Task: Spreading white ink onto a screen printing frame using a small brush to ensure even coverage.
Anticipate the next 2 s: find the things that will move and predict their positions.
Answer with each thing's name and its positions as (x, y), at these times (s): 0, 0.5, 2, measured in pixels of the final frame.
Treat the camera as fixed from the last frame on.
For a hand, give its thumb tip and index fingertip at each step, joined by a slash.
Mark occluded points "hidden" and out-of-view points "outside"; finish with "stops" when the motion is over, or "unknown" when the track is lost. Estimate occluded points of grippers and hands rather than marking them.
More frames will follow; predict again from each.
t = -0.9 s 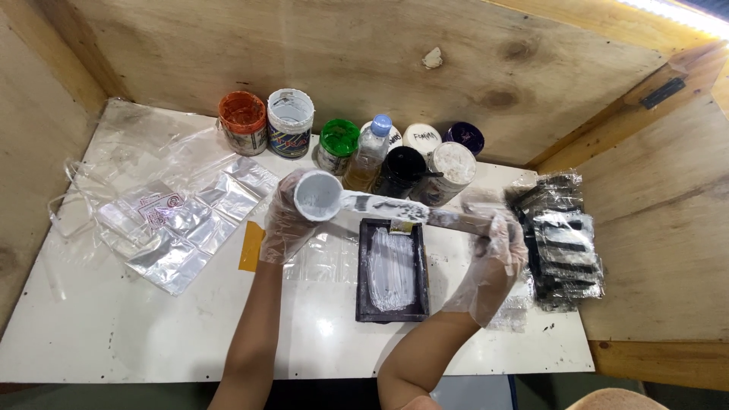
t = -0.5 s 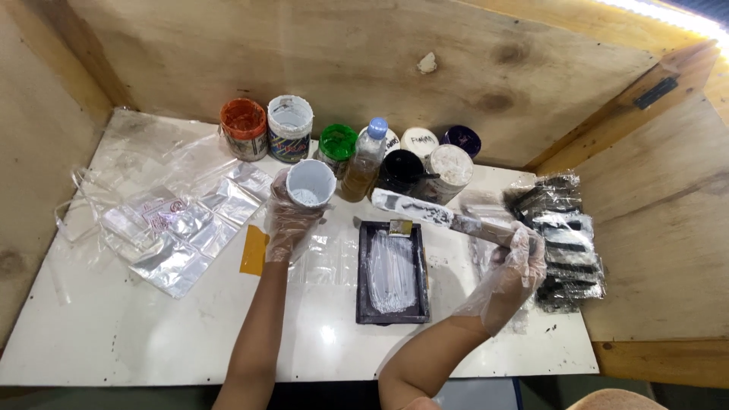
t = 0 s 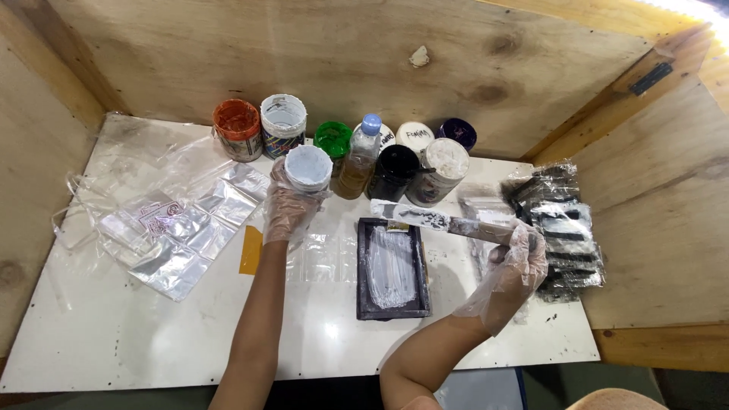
small open white ink jar: (306, 174) (291, 182) (291, 182)
ink-covered metal spatula: (447, 223) (450, 244) (443, 248)
left hand: (331, 191)/(286, 160) (311, 213)/(257, 182) (272, 231)/(307, 211)
right hand: (524, 226)/(514, 232) (507, 235)/(501, 236) (499, 247)/(505, 242)

